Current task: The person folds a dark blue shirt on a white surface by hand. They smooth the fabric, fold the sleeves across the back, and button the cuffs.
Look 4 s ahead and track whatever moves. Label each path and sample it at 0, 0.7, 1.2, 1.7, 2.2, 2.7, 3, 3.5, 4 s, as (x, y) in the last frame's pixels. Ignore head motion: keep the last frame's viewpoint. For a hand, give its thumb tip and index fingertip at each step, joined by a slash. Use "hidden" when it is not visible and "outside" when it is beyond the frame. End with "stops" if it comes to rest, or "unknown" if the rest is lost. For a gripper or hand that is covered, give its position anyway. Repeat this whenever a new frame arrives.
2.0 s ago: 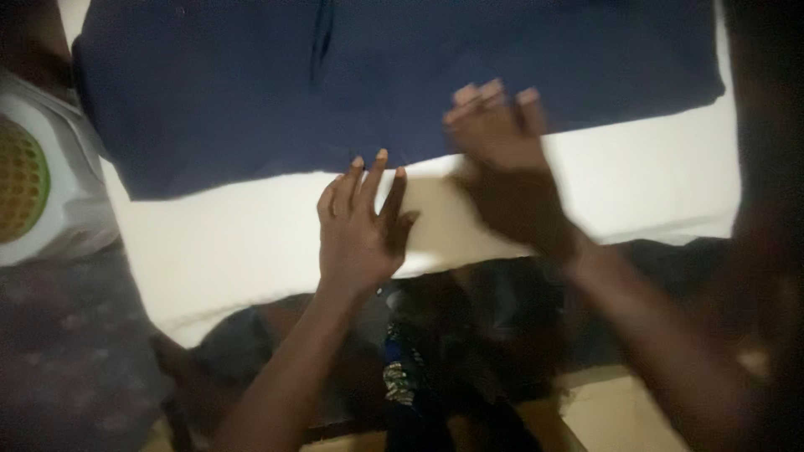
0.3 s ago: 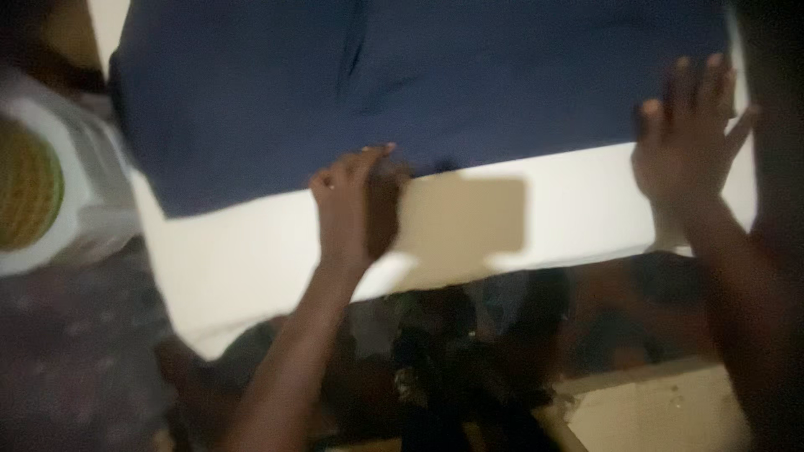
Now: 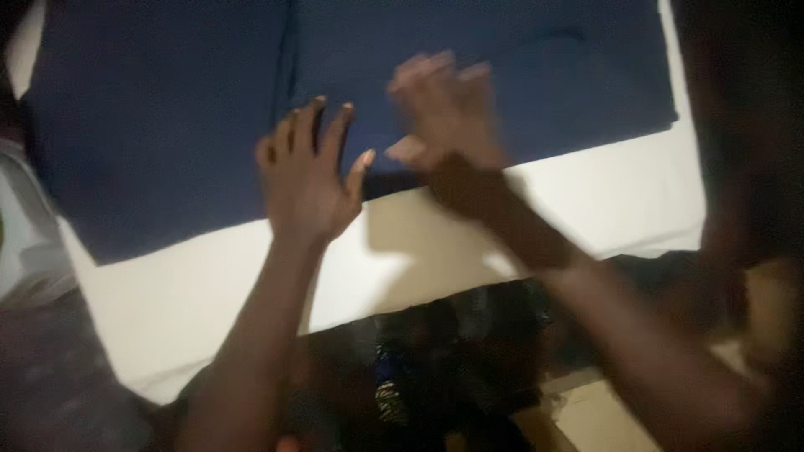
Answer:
left hand: (360, 149)/(339, 105) (386, 148)/(344, 89) (397, 143)/(360, 83) (401, 148)/(367, 87) (411, 149)/(376, 88) (415, 155)/(381, 91) (416, 153)/(383, 88) (410, 153)/(373, 91) (381, 144)/(359, 92)
right hand: (401, 151)/(412, 91) (532, 47)/outside (588, 37)/outside (389, 139)/(381, 60) outside outside (430, 29)/outside (668, 50)/(712, 8) (393, 164)/(414, 96)

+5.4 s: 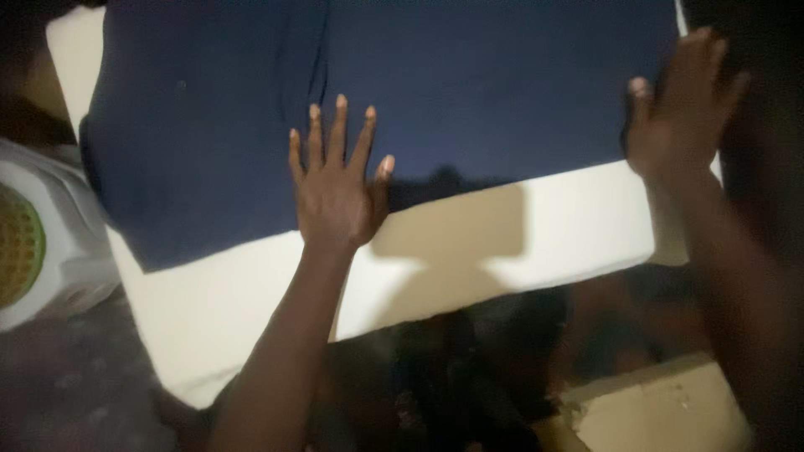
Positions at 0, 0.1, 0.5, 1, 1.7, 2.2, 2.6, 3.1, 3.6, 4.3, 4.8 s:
dark blue shirt: (377, 94) (377, 94) (377, 94) (377, 94) (377, 94) (349, 120) (390, 38) stops
left hand: (391, 159)/(369, 111) (383, 158)/(365, 111) (372, 180)/(369, 163) (360, 216)/(362, 199) (208, 237)/(187, 257) (169, 243)/(160, 267) (359, 234)/(305, 187) (259, 220)/(185, 199) (280, 179)/(223, 128) (308, 182)/(236, 130) (314, 179)/(242, 126)
right hand: (632, 85)/(685, 41) (623, 82)/(678, 33) (411, 212)/(408, 165) (401, 213)/(394, 184) (359, 210)/(367, 145) (351, 216)/(367, 147) (353, 219)/(369, 147) (355, 210)/(369, 142) (355, 208)/(370, 144) (374, 213)/(389, 152) (376, 212)/(391, 154)

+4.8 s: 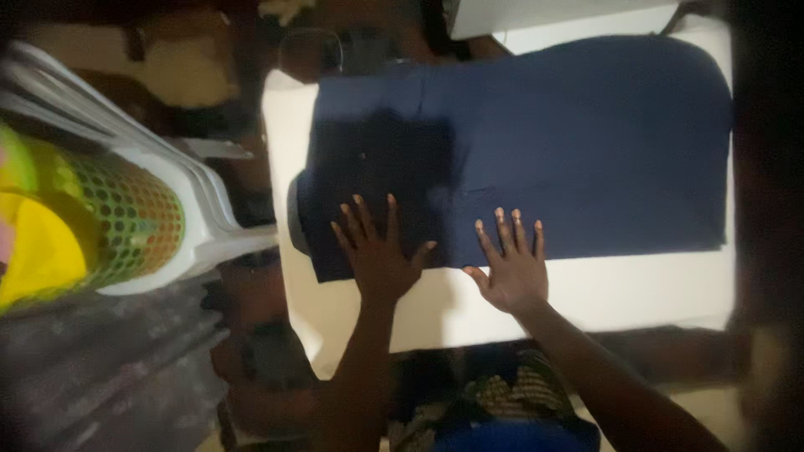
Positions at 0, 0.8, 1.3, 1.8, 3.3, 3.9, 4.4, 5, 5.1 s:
dark blue shirt: (515, 161) (515, 161) (515, 161) (508, 169) (505, 169) (511, 158) (508, 165) (497, 170) (495, 171)
left hand: (432, 242)/(387, 196) (430, 258)/(383, 212) (422, 247)/(385, 210) (394, 88)/(370, 101) (365, 90)/(361, 113) (409, 227)/(371, 207) (417, 225)/(365, 203) (408, 228)/(356, 209) (403, 229)/(354, 206)
right hand: (464, 267)/(479, 223) (501, 268)/(510, 219) (602, 156)/(614, 154) (470, 89)/(475, 102) (477, 91)/(471, 94) (466, 51)/(467, 61) (476, 26)/(472, 32) (481, 155)/(483, 161) (470, 256)/(461, 240)

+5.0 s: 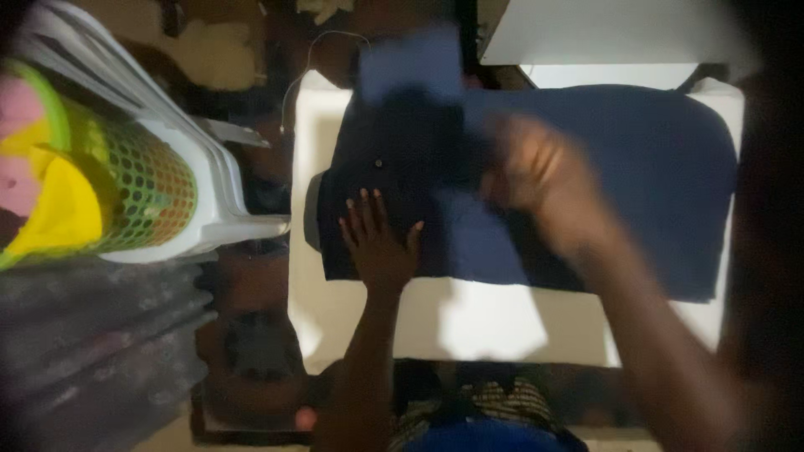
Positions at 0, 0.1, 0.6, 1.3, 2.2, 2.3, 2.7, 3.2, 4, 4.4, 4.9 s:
dark blue shirt: (521, 186) (520, 185) (522, 198) (513, 211) (515, 177) (515, 175) (522, 174) (524, 179) (535, 183) (538, 182) (540, 205)
left hand: (419, 223)/(372, 193) (414, 223)/(371, 190) (399, 293)/(384, 286) (418, 313)/(417, 301) (338, 215)/(355, 203) (338, 213)/(357, 204) (344, 211)/(356, 213) (371, 233)/(369, 231) (365, 234)/(349, 242) (353, 234)/(364, 242) (364, 246)/(361, 255)
right hand: (509, 167)/(509, 174) (475, 263)/(470, 247) (461, 317)/(476, 311) (454, 320)/(460, 323) (678, 235)/(675, 239) (667, 236)/(672, 239) (722, 236)/(726, 234) (722, 241)/(736, 238) (524, 181)/(543, 164) (524, 148)/(527, 141) (688, 289)/(691, 302)

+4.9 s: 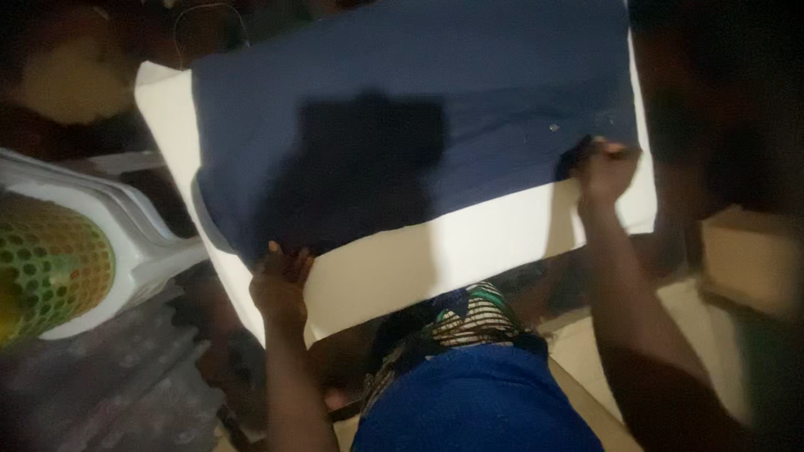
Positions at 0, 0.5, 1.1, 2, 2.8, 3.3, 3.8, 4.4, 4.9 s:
dark blue shirt: (421, 126) (420, 122) (415, 127) (404, 102) stops
left hand: (273, 245)/(284, 255) (278, 239)/(285, 246) (354, 208)/(353, 220) (399, 191)/(348, 122) (415, 194)/(356, 121) (406, 190)/(350, 113) (482, 138)/(435, 77) (496, 132)/(449, 77) (493, 126)/(452, 72)
right hand: (595, 137)/(604, 147) (599, 116)/(597, 121) (451, 156)/(464, 137) (419, 166)/(446, 106) (520, 114)/(536, 57) (499, 127)/(521, 61) (498, 118)/(521, 58) (523, 106)/(550, 43) (523, 74)/(563, 15)

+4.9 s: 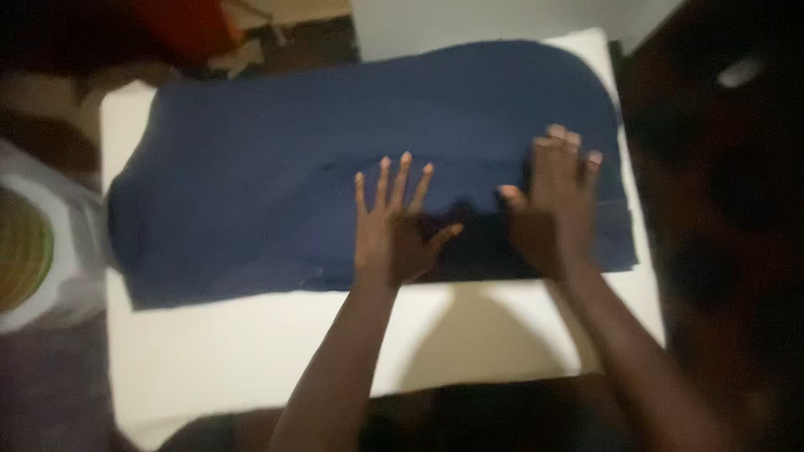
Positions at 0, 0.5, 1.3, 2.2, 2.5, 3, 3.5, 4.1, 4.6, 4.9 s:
left hand: (455, 231)/(423, 169) (399, 214)/(387, 175) (349, 241)/(328, 183) (393, 203)/(370, 162) (390, 203)/(377, 161) (401, 211)/(373, 157) (406, 211)/(377, 155) (394, 213)/(375, 161) (394, 206)/(375, 158) (392, 203)/(376, 157)
right hand: (494, 187)/(540, 142) (405, 199)/(441, 156) (404, 201)/(447, 158) (405, 198)/(438, 153) (392, 210)/(402, 169) (457, 175)/(506, 124) (503, 195)/(534, 145) (363, 232)/(384, 169) (440, 165)/(490, 117) (398, 195)/(426, 156)

